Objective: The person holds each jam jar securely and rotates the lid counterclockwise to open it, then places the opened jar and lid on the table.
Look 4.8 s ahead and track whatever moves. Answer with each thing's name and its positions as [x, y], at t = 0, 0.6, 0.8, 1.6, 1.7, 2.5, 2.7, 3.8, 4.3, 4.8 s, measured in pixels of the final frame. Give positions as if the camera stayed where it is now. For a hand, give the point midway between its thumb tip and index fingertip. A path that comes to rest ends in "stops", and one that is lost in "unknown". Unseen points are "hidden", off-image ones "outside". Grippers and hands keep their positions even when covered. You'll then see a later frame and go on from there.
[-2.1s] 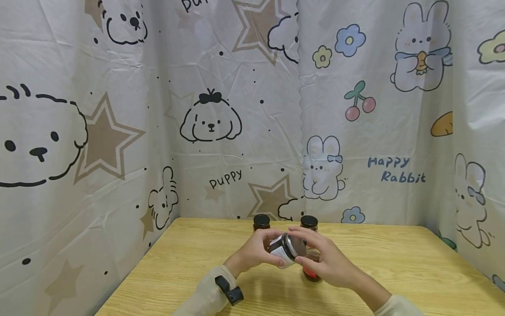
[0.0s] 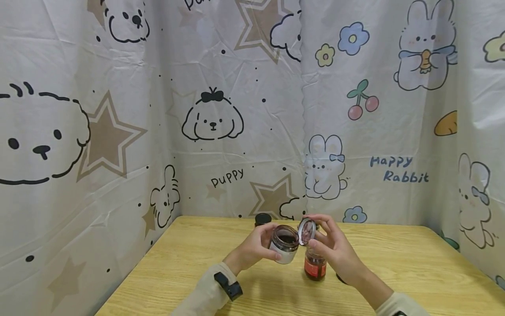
glass jam jar with white label: [284, 244] [281, 240] [279, 239] [270, 240] [269, 240] [256, 249] [255, 251] [255, 258] stops
silver metal jar lid: [307, 232] [307, 232] [307, 234] [296, 241] [293, 245] [285, 260] [283, 262] [280, 268] stops
left hand: [286, 240] [281, 237] [279, 236] [273, 236] [271, 236] [259, 243] [259, 246] [258, 253] stops
right hand: [307, 227] [312, 232] [310, 233] [294, 237] [291, 239] [280, 252] [277, 254] [274, 258] stops

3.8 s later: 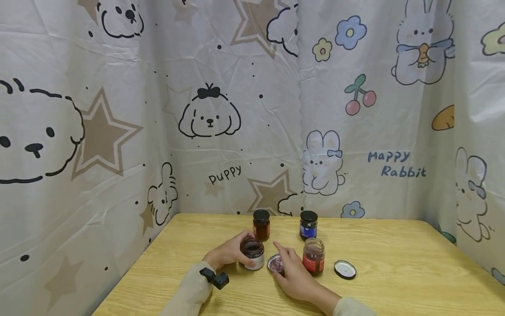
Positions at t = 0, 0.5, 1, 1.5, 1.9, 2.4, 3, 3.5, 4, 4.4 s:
left hand: [256, 249] [256, 249] [256, 250] [256, 250] [256, 250] [256, 249] [255, 241] [248, 221] [264, 205] [278, 201]
right hand: [272, 254] [272, 256] [272, 257] [272, 258] [272, 257] [269, 256] [266, 250] [291, 215] [317, 197] [328, 194]

